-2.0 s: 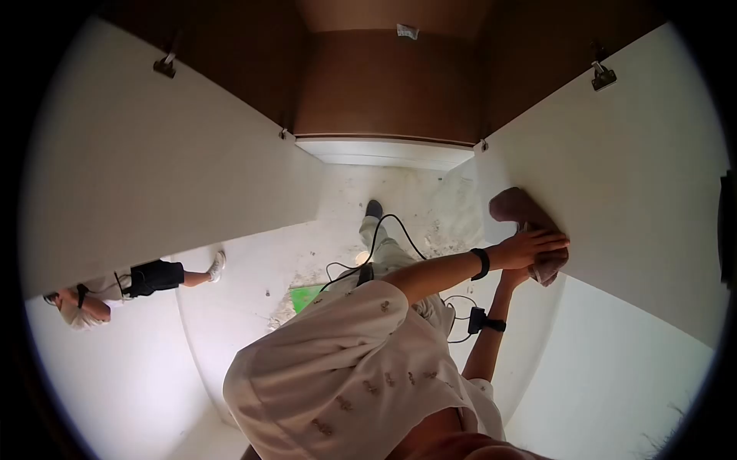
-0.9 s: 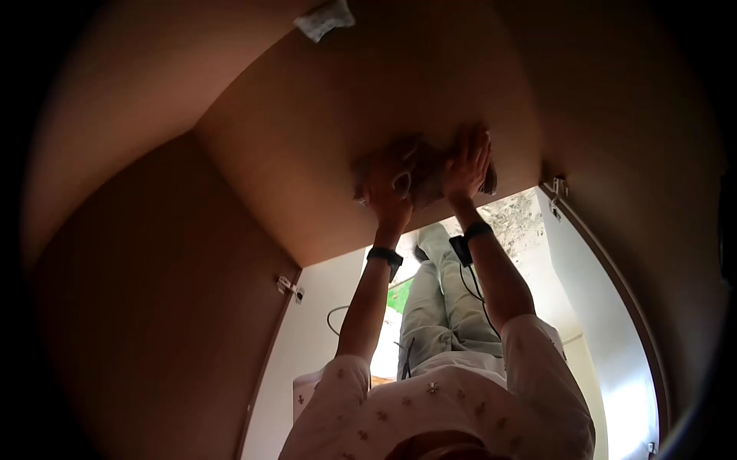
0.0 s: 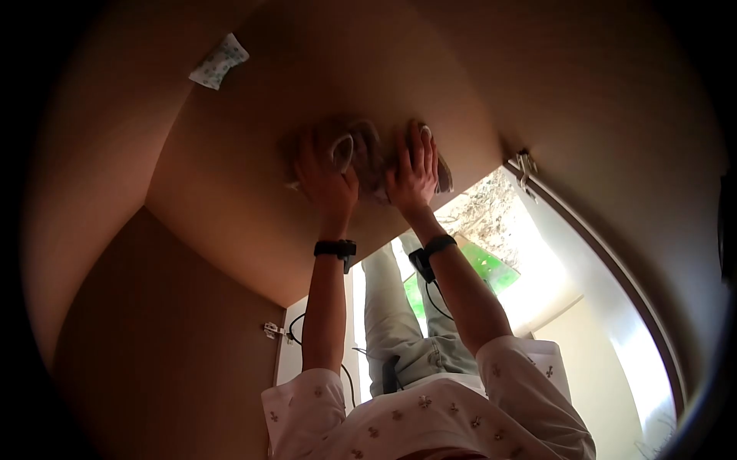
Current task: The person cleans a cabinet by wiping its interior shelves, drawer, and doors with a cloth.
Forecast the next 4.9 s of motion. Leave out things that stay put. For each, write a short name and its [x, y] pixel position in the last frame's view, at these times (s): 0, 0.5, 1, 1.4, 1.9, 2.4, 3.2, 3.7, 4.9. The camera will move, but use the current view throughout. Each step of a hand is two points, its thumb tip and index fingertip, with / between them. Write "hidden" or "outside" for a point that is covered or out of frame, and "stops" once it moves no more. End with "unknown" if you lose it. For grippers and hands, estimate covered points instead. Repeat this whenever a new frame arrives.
brown cleaning cloth: [366, 159] [369, 225] [334, 107] [349, 1] [398, 25] [471, 141] [494, 252] [384, 192] [202, 270]
left hand: [345, 155]/[327, 134] [379, 233]/[349, 200] [328, 108]/[289, 100] outside [399, 11]/outside [462, 127]/[469, 97] [494, 263]/[509, 257] [282, 272]/[252, 278] [282, 295]/[258, 289]
right hand: [392, 163]/[400, 130] [379, 204]/[380, 175] [413, 179]/[416, 154] [409, 174]/[412, 148] [409, 175]/[411, 149] [420, 209]/[420, 192] [491, 275]/[506, 258] [363, 203]/[350, 180] [212, 266]/[187, 271]

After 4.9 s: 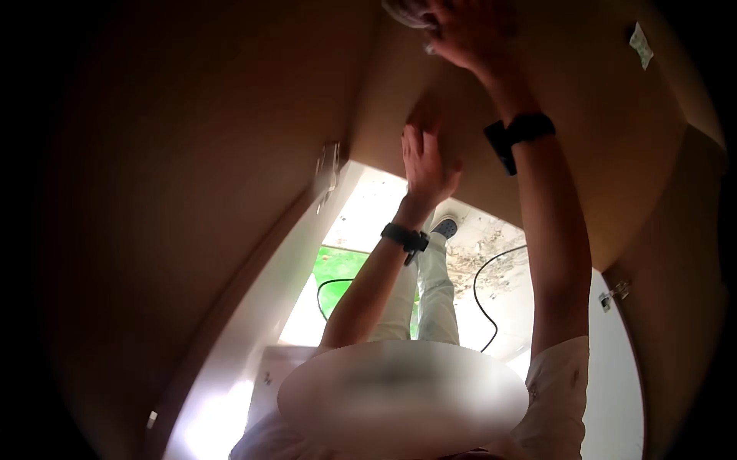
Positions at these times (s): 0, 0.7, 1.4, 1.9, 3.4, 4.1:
brown cleaning cloth: [424, 16] [415, 290] [624, 138] hidden [602, 251] [526, 219]
left hand: [461, 158]/[436, 116] [424, 244]/[425, 227] [440, 111]/[402, 71] unknown
right hand: [432, 33]/outside [403, 277]/[401, 246] [605, 130]/[632, 125] unknown

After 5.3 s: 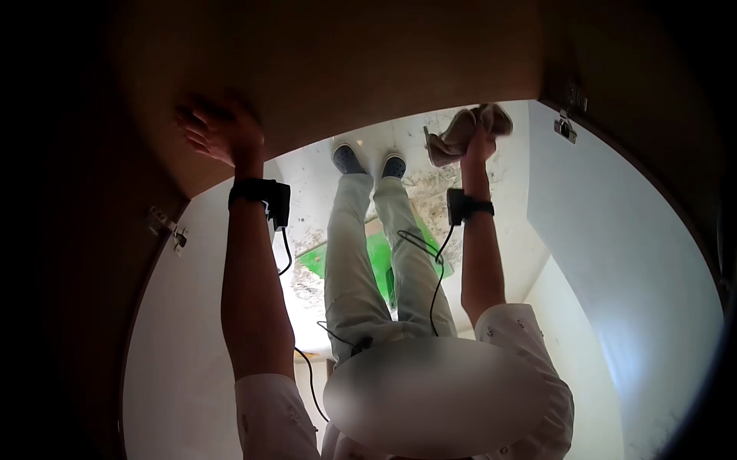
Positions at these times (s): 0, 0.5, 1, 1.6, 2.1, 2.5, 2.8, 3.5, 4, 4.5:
brown cleaning cloth: [466, 133] [455, 123] [332, 148] [240, 203] [489, 118] [455, 58] [461, 41] [452, 37] [440, 35] [441, 33]
white-fronted wooden drawer: hidden hidden hidden hidden hidden hidden [288, 135] [288, 135] [287, 122] [303, 137]
left hand: [228, 91]/[186, 100] [235, 92]/[189, 102] [214, 97]/[166, 105] [211, 87]/[167, 99] [224, 82]/[181, 94] [216, 89]/[178, 96] [201, 90]/[165, 100] [272, 165]/[267, 173] [289, 117]/[270, 136] [302, 144]/[281, 151]
right hand: [470, 119]/[489, 115] [447, 113]/[474, 96] [301, 167]/[312, 130] [248, 217]/[231, 208] [476, 111]/[475, 94] [436, 37]/[490, 31] [444, 23]/[480, 15] [421, 27]/[474, 4] [403, 22]/[474, 12] [405, 19]/[481, 17]

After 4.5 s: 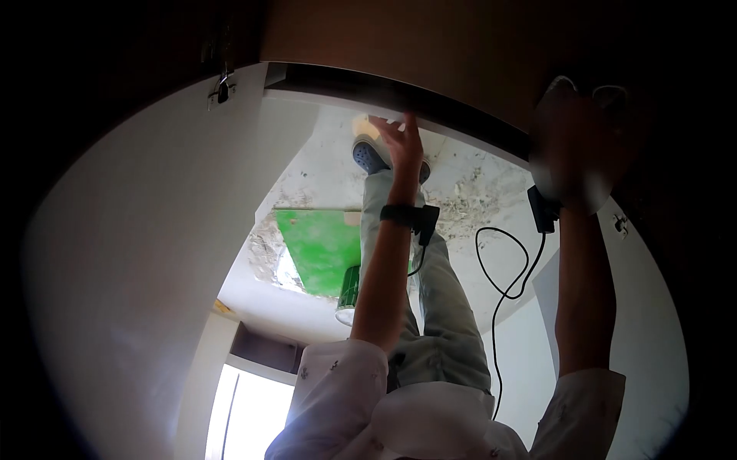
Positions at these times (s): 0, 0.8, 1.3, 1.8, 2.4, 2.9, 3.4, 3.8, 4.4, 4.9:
brown cleaning cloth: [585, 113] [585, 118] [587, 121] [572, 108] [507, 132] [467, 149] [342, 97] [343, 91] [388, 181] [419, 163]
white-fronted wooden drawer: [403, 106] [410, 157] [409, 178] [403, 178] [413, 169] stops
left hand: [408, 111]/[373, 104] [363, 193]/[350, 194] [359, 221]/[356, 231] [352, 245]/[353, 247] [328, 225]/[324, 223] [331, 223]/[325, 223] [331, 226]/[326, 232] [331, 227]/[326, 231] [327, 220]/[321, 230] [324, 217]/[322, 229]
right hand: [575, 87]/[612, 122] [584, 106]/[615, 133] [589, 105]/[617, 127] [588, 96]/[613, 120] [553, 126]/[588, 126] [459, 142]/[480, 141] [316, 89]/[342, 77] [334, 93]/[331, 81] [371, 189]/[379, 165] [411, 168]/[419, 152]

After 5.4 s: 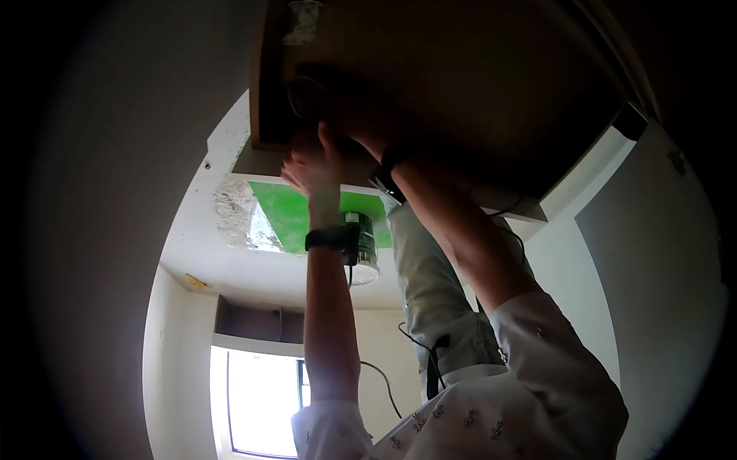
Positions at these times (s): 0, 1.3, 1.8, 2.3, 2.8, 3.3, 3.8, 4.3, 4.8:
brown cleaning cloth: [325, 101] [522, 163] [388, 127] [521, 76] [576, 103] [566, 140] [500, 257] [450, 216] [479, 206]
white-fronted wooden drawer: [432, 86] [432, 86] [432, 86] [432, 86] [432, 86] [432, 86] [432, 86] [447, 90] [499, 69]
left hand: [323, 120]/[315, 137] [331, 126]/[324, 145] [337, 124]/[326, 145] [338, 126]/[322, 140] [326, 138]/[318, 143] [331, 137]/[325, 147] [339, 149]/[333, 156] [356, 210]/[354, 184] [439, 151]/[449, 127]
right hand: [322, 121]/[333, 108] [518, 170]/[519, 161] [380, 152]/[390, 131] [511, 82]/[510, 67] [575, 94]/[577, 81] [570, 132]/[565, 129] [495, 260]/[507, 254] [456, 206]/[454, 192] [468, 226]/[478, 203]

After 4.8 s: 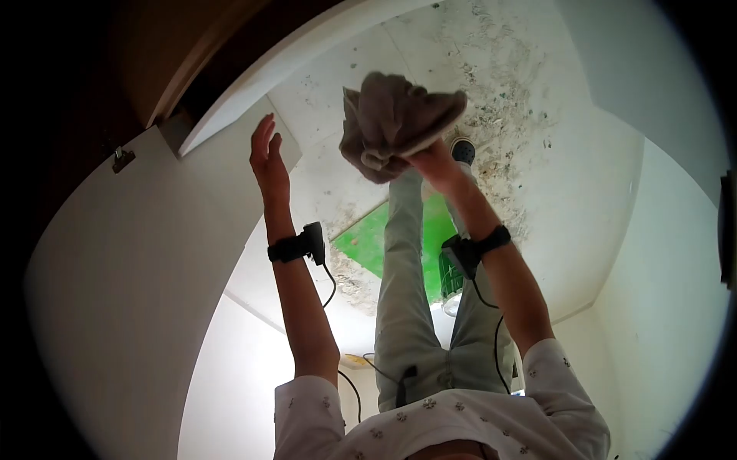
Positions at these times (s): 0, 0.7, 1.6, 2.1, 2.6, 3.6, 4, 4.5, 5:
brown cleaning cloth: [394, 124] [426, 68] [395, 4] [399, 14] [397, 38] [356, 58] [301, 57] [280, 60] [261, 50]
white-fronted wooden drawer: [305, 37] [223, 61] stops
white-fronted wooden drawer: hidden [330, 35] [330, 35] [340, 37] [345, 56] [358, 104] stops
left hand: [284, 136]/[278, 117] [326, 60]/[321, 54] [339, 33]/[339, 18] [329, 33]/[321, 20] [341, 38]/[331, 25] [363, 55]/[344, 28] [281, 68]/[270, 64] [276, 74]/[258, 73] [258, 66]/[227, 72]
right hand: [398, 152]/[400, 122] [424, 80]/[424, 69] outside outside [391, 6]/[386, 18] [347, 48]/[351, 44] [348, 52]/[339, 40] [349, 25]/[343, 21] [350, 55]/[349, 52]

